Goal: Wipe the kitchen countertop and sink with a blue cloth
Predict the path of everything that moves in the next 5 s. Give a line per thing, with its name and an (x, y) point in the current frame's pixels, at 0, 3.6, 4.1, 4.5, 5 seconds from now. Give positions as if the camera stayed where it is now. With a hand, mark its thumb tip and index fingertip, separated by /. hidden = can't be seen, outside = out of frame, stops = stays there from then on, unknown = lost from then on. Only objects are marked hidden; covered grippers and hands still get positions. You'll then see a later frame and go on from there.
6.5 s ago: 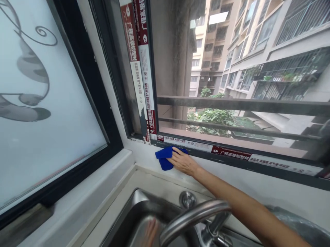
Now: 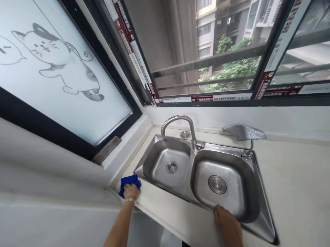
blue cloth: (130, 184) hidden (188, 147) (187, 164) (177, 183)

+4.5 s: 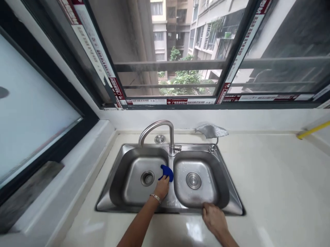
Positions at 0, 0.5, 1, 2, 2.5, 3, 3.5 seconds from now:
blue cloth: (167, 172) (161, 199) (143, 200) (107, 200) (126, 205) (149, 203) (178, 203)
left hand: (170, 184)/(170, 179) (158, 215)/(164, 211) unknown
right hand: (206, 209)/(203, 211) (205, 207)/(202, 210) (207, 205)/(200, 201) (205, 208)/(202, 206) (205, 206)/(200, 205) stops

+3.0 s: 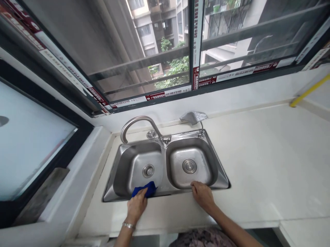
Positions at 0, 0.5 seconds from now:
blue cloth: (145, 190) (171, 187)
left hand: (143, 199)/(147, 189) (168, 200)/(174, 190)

